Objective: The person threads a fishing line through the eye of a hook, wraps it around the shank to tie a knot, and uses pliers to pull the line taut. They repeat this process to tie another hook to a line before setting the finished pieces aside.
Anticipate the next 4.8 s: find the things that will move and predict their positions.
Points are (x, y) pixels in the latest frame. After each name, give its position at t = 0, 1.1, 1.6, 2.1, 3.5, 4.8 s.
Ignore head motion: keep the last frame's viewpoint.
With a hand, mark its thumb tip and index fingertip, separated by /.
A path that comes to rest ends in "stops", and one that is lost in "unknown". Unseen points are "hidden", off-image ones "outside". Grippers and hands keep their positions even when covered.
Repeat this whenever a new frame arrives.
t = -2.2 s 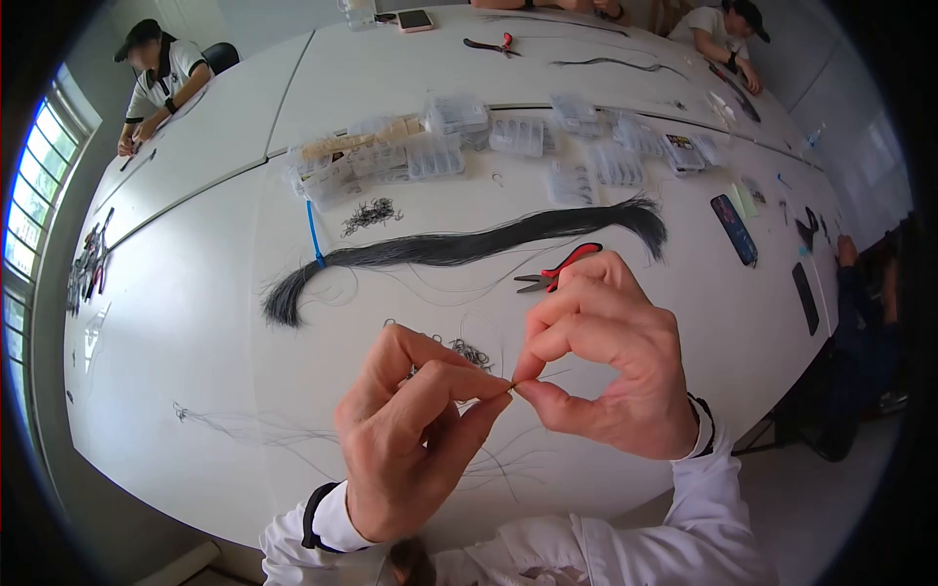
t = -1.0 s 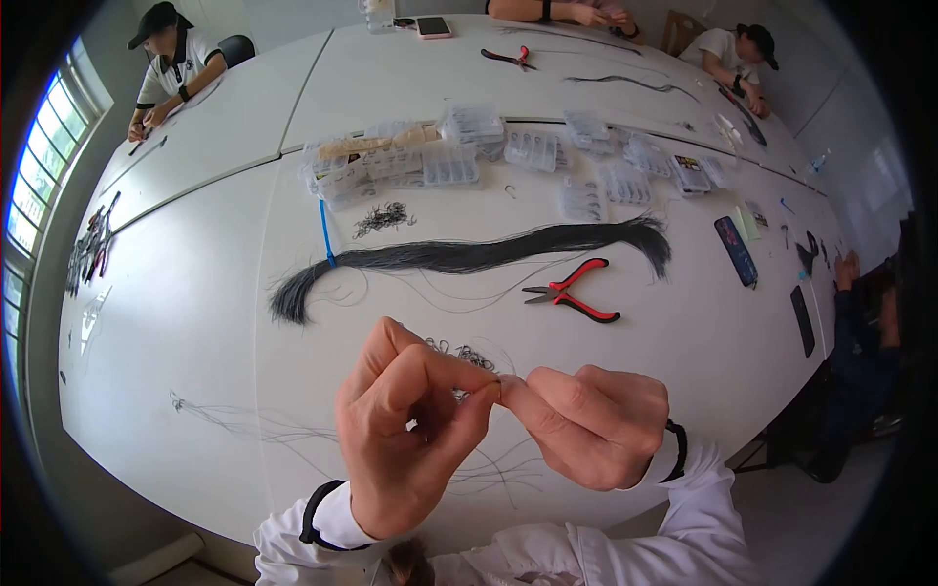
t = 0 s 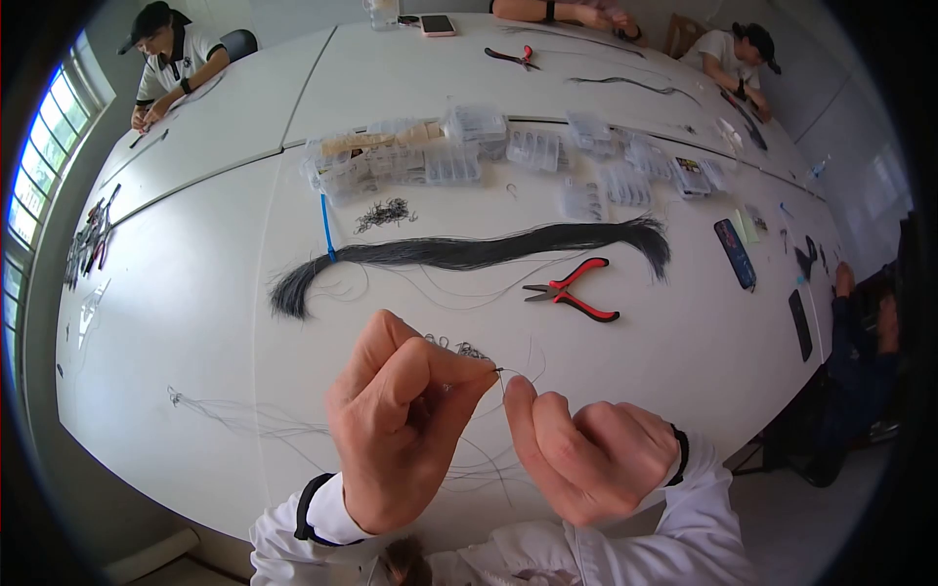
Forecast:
small dark fishing hook: (497, 369) (497, 377) (514, 385) (528, 401) (496, 365) (527, 398)
thin dark fishing line strand: (509, 372) (518, 375) (522, 393) (538, 395) (502, 368) (538, 401)
left hand: (476, 378)/(471, 368) (484, 382)/(474, 383) (499, 392)/(494, 383) (495, 409)/(509, 396) (470, 375)/(471, 362) (499, 406)/(495, 396)
right hand: (563, 421)/(530, 388) (562, 421)/(508, 302) (514, 382)/(516, 387) (551, 381)/(548, 374) (498, 388)/(493, 379) (538, 387)/(549, 368)

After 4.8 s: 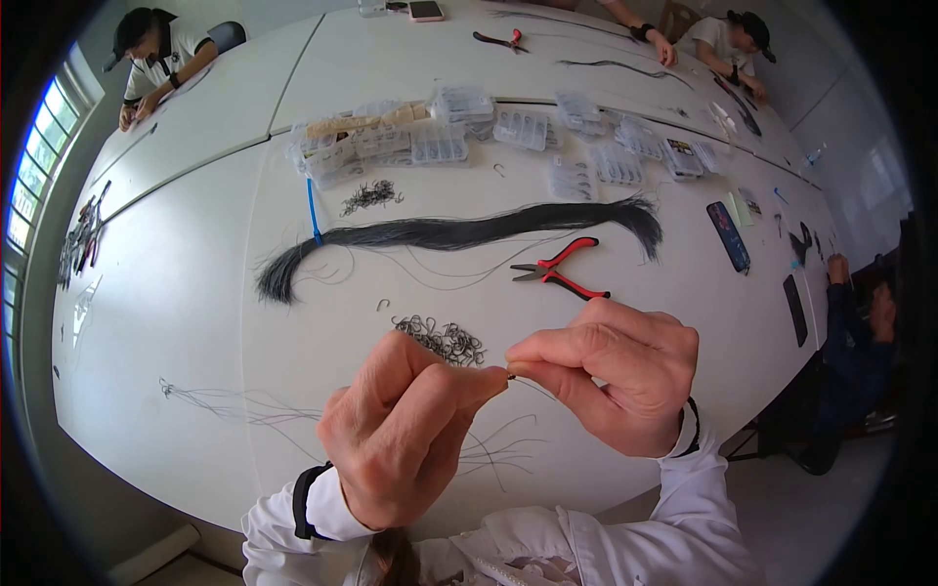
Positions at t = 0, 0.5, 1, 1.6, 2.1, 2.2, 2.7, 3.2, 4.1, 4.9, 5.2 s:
small dark fishing hook: (510, 377) (506, 371) (514, 374) (502, 366) (508, 369) (508, 369) (505, 368) (509, 370) (493, 358) (498, 354) (512, 371)
thin dark fishing line strand: (522, 379) (514, 371) (523, 374) (507, 360) (511, 363) (511, 363) (509, 362) (510, 361) (498, 362) (512, 352) (520, 369)
left hand: (482, 386)/(476, 375) (469, 384)/(486, 362) (491, 377)/(496, 365) (473, 374)/(480, 360) (481, 377)/(485, 364) (482, 380)/(485, 365) (477, 377)/(481, 364) (477, 379)/(490, 363) (472, 369)/(476, 359) (451, 363)/(476, 344) (470, 380)/(492, 361)
right hand: (521, 365)/(531, 344) (506, 370)/(502, 367) (496, 388)/(483, 354) (524, 368)/(515, 349) (530, 366)/(529, 355) (529, 366)/(530, 355) (524, 365)/(518, 360) (528, 364)/(525, 356) (493, 377)/(483, 368) (523, 370)/(525, 374) (529, 353)/(535, 344)

